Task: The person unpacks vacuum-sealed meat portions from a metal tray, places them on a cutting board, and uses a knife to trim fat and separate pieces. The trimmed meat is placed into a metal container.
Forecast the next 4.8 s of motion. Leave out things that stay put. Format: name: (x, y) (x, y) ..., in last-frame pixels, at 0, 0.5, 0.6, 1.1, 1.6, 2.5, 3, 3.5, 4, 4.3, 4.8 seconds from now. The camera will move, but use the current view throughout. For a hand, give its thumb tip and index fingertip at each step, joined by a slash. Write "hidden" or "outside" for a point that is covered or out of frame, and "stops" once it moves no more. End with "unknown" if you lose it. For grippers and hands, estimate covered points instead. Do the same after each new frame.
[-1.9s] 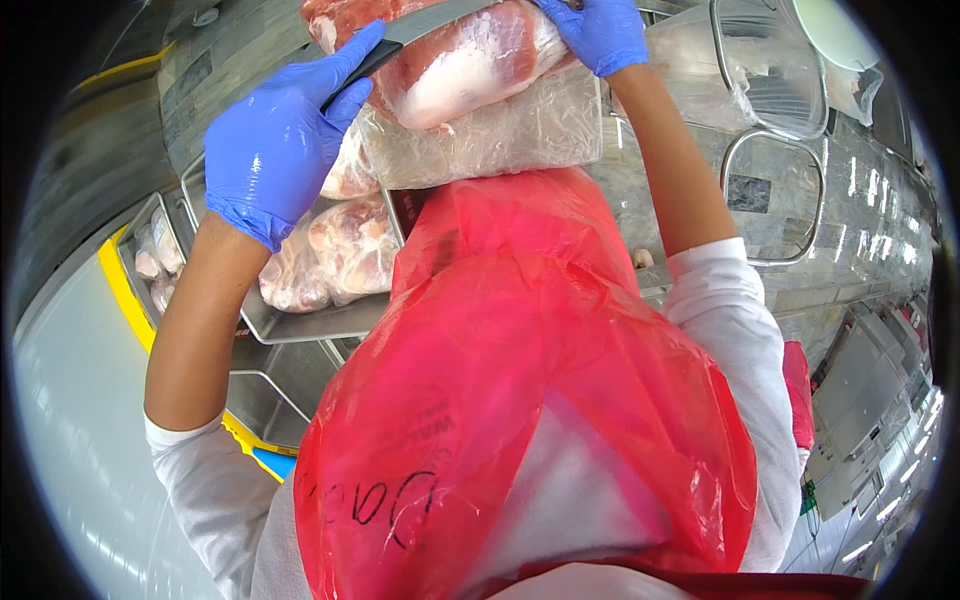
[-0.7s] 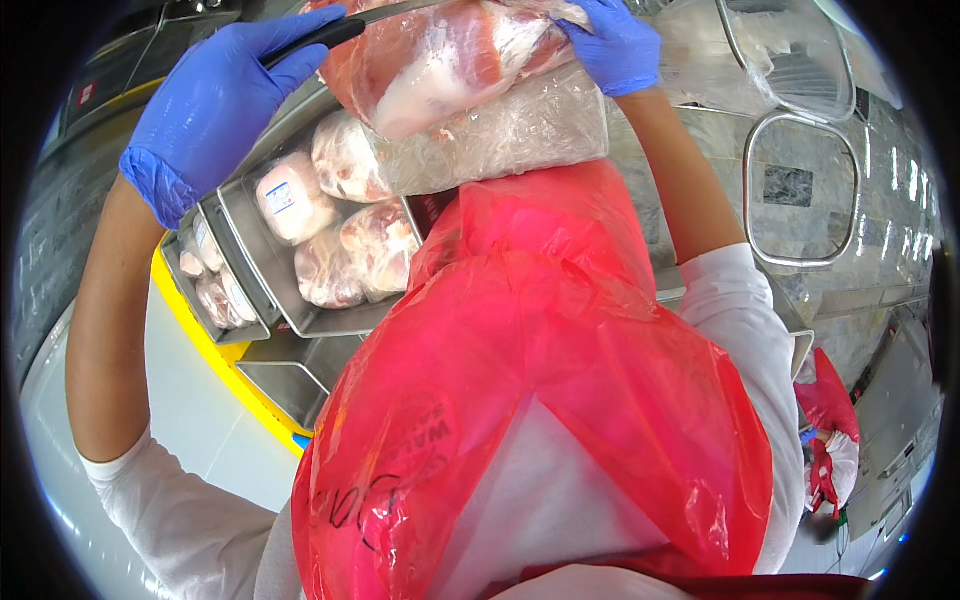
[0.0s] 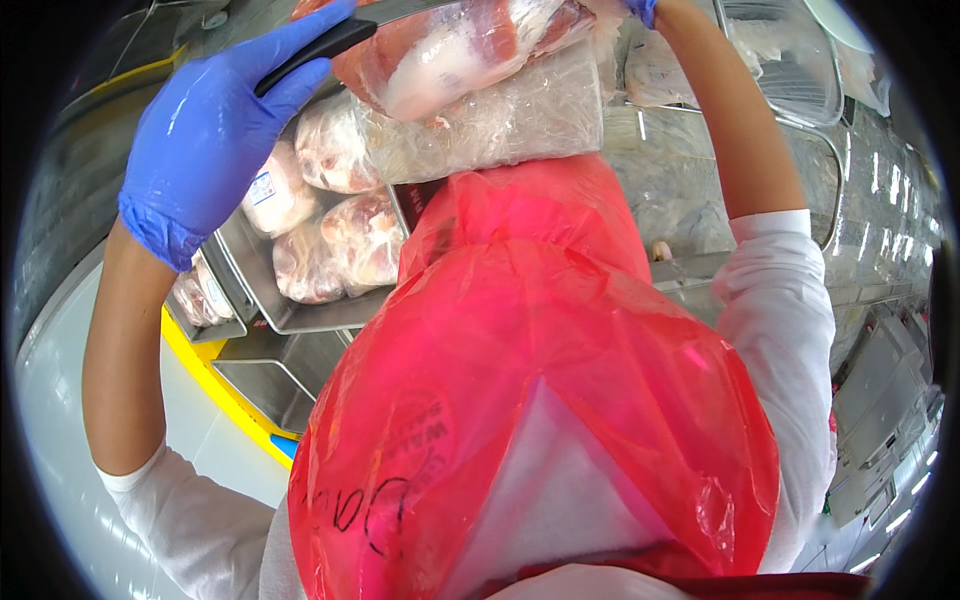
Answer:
black-handled knife: (367, 18) (380, 4) (382, 2) (381, 40) outside outside (432, 10) (415, 47) (391, 53) (376, 38) (396, 42)
clear plastic meat wrapper: (555, 33) (547, 11) (554, 9) (576, 29) outside (533, 1) (533, 1) (551, 15) (557, 36) (554, 45) (549, 48)
left hand: (316, 69)/(338, 15) (328, 53)/(347, 7) (328, 50)/(346, 4) (328, 92)/(348, 40) outside outside (395, 75)/(417, 22) (391, 111)/(408, 59) (363, 98)/(383, 58) (336, 82)/(364, 41) (359, 79)/(382, 31)
right hand: outside (586, 22)/outside (594, 21)/(603, 2) outside outside outside outside outside outside outside outside

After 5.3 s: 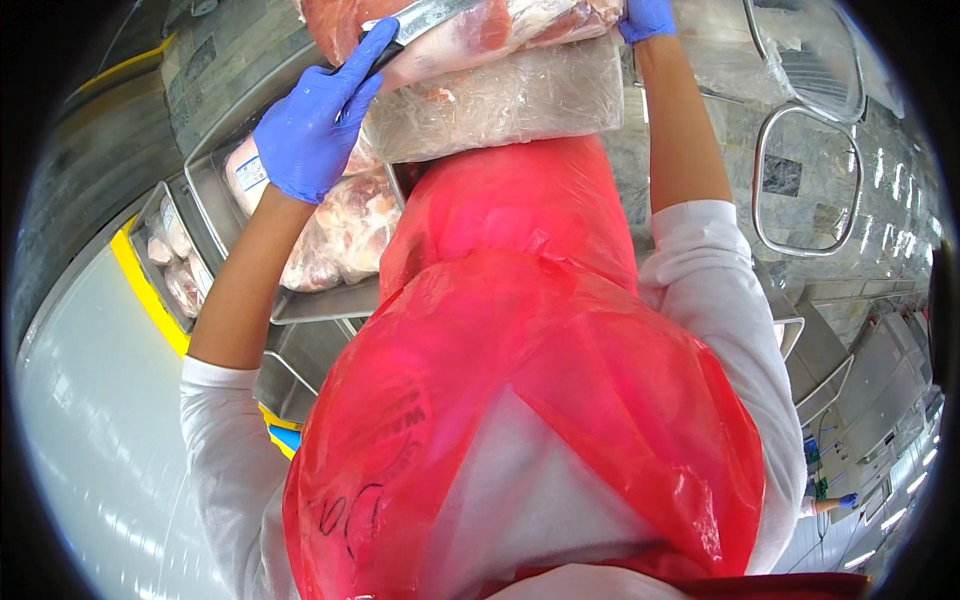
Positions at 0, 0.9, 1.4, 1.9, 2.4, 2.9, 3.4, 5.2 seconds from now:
black-handled knife: (408, 26) (365, 49) (312, 19) (318, 5) outside outside outside outside
clear plastic meat wrapper: (570, 21) (499, 33) (610, 49) (536, 45) (539, 80) (550, 78) (550, 66) (776, 48)
left hand: (375, 79)/(396, 32) (343, 118)/(347, 61) (287, 64)/(305, 3) (283, 61)/(289, 7) (263, 48)/(256, 16) outside outside/(336, 2) (357, 31)/(334, 55)
right hand: outside outside outside (484, 52)/(511, 33) (357, 17)/(372, 12) (346, 17)/outside (99, 91)/(132, 76) unknown

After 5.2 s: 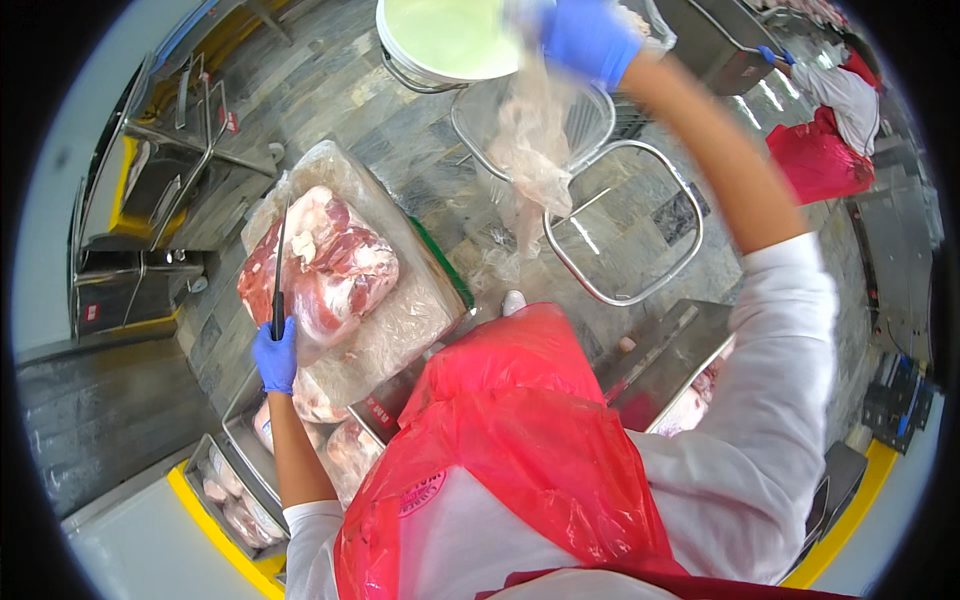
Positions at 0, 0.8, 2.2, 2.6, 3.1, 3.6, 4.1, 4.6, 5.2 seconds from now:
black-handled knife: (279, 285) (263, 294) (231, 312) (216, 296) (237, 263) (257, 236) (274, 215) (274, 215) hidden
large raw meat cut: (322, 267) (322, 267) (322, 267) (322, 267) (354, 279) (347, 270) (337, 274) (343, 296) (375, 255)
clear plastic meat wrapper: (533, 142) (552, 141) stops
left hand: (288, 318)/(284, 333) (276, 336)/(266, 341) (261, 354)/(259, 355) (241, 314)/(232, 320) (279, 263)/(283, 253) (274, 272)/(283, 260) (281, 287)/(290, 279) (291, 304)/(301, 298) (350, 225)/(369, 220)
right hand: (518, 59)/(522, 39) (538, 226)/(535, 222) (593, 67)/(619, 59) (477, 186)/(491, 172) (431, 224)/(436, 238) (425, 223)/(403, 228) (417, 232)/(398, 230) (424, 241)/(393, 235) (443, 310)/(435, 268)

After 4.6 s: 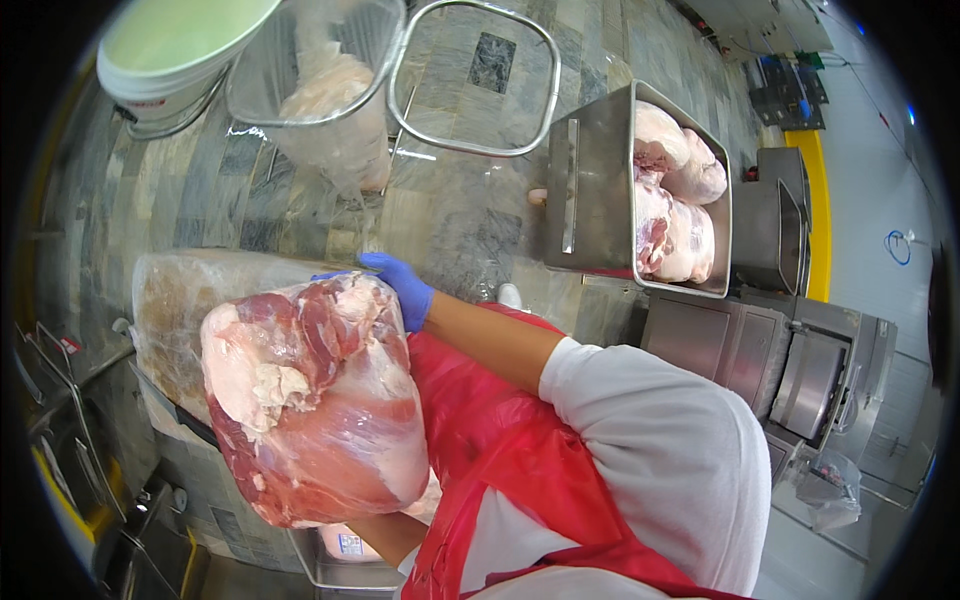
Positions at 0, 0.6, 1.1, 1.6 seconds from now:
large raw meat cut: (315, 397) (319, 322) (473, 256) (547, 230)
left hand: (276, 462)/(273, 446) (243, 329)/(255, 303) (398, 142)/(426, 141) (513, 157)/(512, 115)
right hand: (356, 255)/(312, 285) (490, 290)/(424, 261) (594, 305)/(594, 278) (645, 265)/(650, 258)

